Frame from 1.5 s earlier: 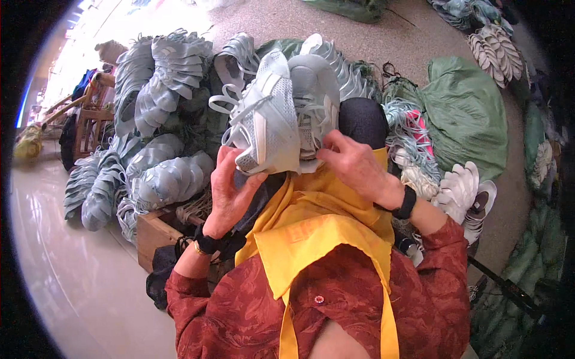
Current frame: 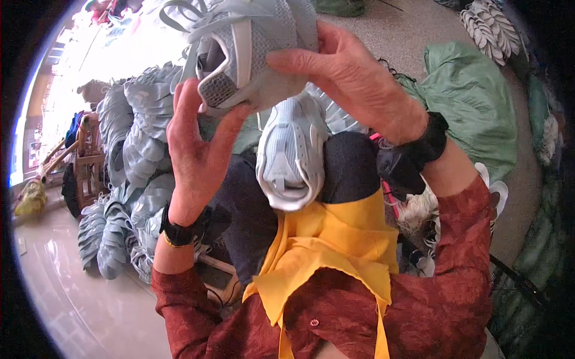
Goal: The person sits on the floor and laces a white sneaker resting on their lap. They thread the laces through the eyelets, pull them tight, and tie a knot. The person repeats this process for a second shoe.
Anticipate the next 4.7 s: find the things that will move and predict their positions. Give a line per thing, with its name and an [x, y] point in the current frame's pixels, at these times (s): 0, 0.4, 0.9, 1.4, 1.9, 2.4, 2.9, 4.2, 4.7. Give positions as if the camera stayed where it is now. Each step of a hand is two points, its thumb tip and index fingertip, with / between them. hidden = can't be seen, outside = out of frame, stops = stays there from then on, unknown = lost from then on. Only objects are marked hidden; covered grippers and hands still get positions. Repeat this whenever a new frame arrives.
pale blue sneaker upper with tied laces: [256, 49] [292, 33] [281, 112] [275, 119] [274, 111] stops
left hand: [242, 106]/[220, 87] [216, 106]/[205, 101] [212, 153]/[207, 155] [218, 158]/[212, 161] [221, 149]/[215, 150] [269, 169]/[257, 160] [278, 179]/[269, 176] [274, 200]/[266, 198] [274, 196]/[266, 194]
right hand: [274, 60]/[258, 37] [292, 45]/[293, 33] [302, 118]/[290, 106] [295, 119]/[277, 109] [316, 92]/[309, 85] [311, 176]/[309, 136] [325, 176]/[319, 162] [393, 137]/[397, 133] [409, 129]/[407, 130]

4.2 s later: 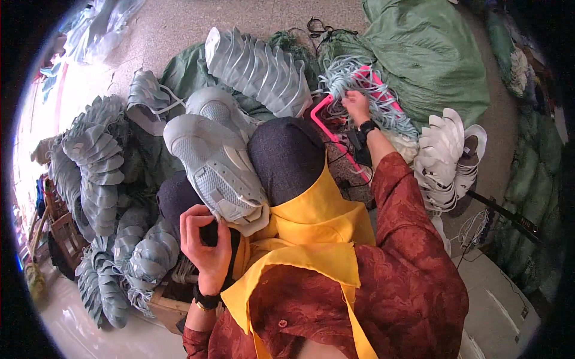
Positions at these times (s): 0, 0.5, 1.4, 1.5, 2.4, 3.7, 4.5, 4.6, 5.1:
pale blue flat shoelace: hidden [355, 95] [312, 184] [320, 176] [275, 188] [213, 155] [211, 154] [211, 157] [210, 160]
left hand: [219, 220]/[209, 223] [217, 217]/[207, 219] [229, 240]/[224, 246] [222, 241]/[218, 245] [250, 223]/[244, 223] [212, 160]/[197, 163] [210, 158]/[197, 165] [209, 160]/[197, 165] [206, 164]/[199, 166]
right hand: [342, 98]/[346, 93] [355, 88]/[354, 90] [401, 132]/[395, 132] [429, 111]/[424, 110] [302, 146]/[290, 133] [227, 147]/[229, 143] [218, 150]/[219, 145] [218, 151]/[220, 145] [217, 156]/[219, 149]

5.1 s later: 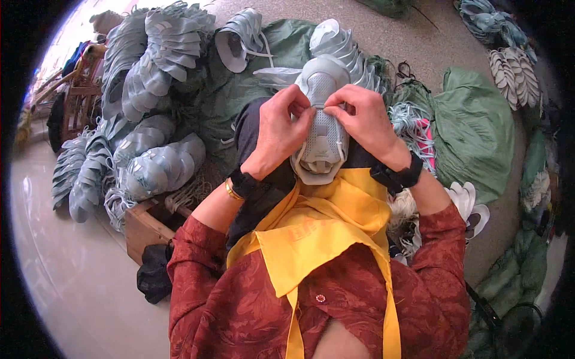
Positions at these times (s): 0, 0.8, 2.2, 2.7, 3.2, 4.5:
pale blue flat shoelace: [319, 108] [319, 106] [309, 106] [314, 105] [309, 103] [308, 102]
left hand: [311, 109]/[304, 105] [311, 108]/[306, 104] [251, 119]/[246, 115] [238, 117]/[235, 115] [141, 129]/[140, 131] [81, 158]/[80, 159]
right hand: [329, 108]/[333, 104] [332, 106]/[334, 104] [357, 117]/[354, 105] [385, 106]/[379, 97] [440, 131]/[436, 123] [488, 160]/[484, 159]

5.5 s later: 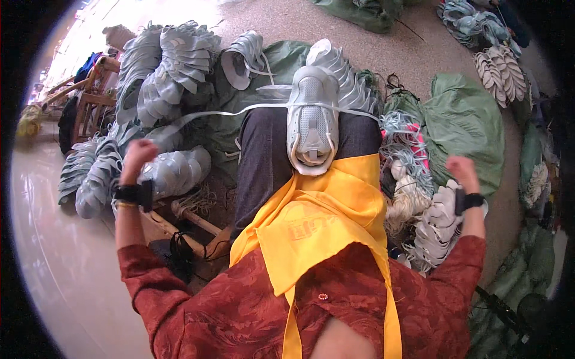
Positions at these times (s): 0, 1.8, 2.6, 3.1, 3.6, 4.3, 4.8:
left hand: [154, 148]/[154, 151] [292, 104]/[289, 105] [294, 106]/[290, 107] [293, 105]/[287, 105] [300, 108]/[289, 107] [317, 114]/[295, 103] [315, 114]/[294, 105]
right hand: [453, 158]/[450, 160] [324, 102]/[327, 98] [325, 103]/[328, 100] [324, 102]/[331, 98] [324, 115]/[328, 103] [332, 110]/[333, 107] [330, 113]/[327, 110]

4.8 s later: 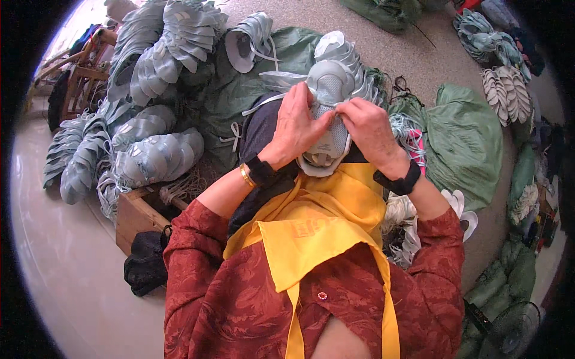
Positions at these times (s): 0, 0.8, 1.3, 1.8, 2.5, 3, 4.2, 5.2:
pale blue mesh sneaker upper: [327, 118] [325, 118] [324, 120] [322, 120] [331, 130] [331, 130] [325, 124] [327, 125]
pale blue flat shoelace: [329, 107] [316, 107] [316, 104] [318, 105] [356, 113] [360, 101] [340, 111] [357, 81]
left hand: [330, 113]/[309, 100] [309, 111]/[308, 99] [307, 107]/[309, 100] [311, 109]/[305, 105] [345, 115]/[345, 114] [355, 106]/[356, 107] [314, 114]/[304, 107] [329, 105]/[326, 99]
right hand: [345, 115]/[343, 111] [323, 114]/[327, 112] [319, 108]/[324, 104] [324, 107]/[331, 106] [371, 115]/[368, 107] [372, 86]/[367, 77] [347, 76]/[348, 78] unknown

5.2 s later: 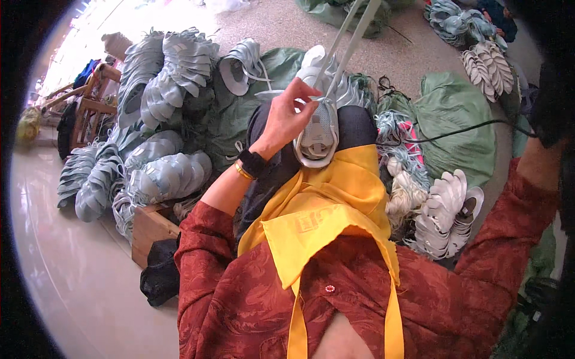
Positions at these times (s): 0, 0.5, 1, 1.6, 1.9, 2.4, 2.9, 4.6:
pale blue flat shoelace: [332, 76] [323, 107] [312, 109] [318, 106] [317, 106] [316, 107] [316, 107] [319, 111]
left hand: [315, 103]/[312, 98] [266, 118]/[255, 118] [196, 155]/[189, 159] [305, 104]/[300, 102] [307, 105]/[300, 102] [305, 106]/[300, 103] [308, 104]/[303, 107] [307, 115]/[299, 113]

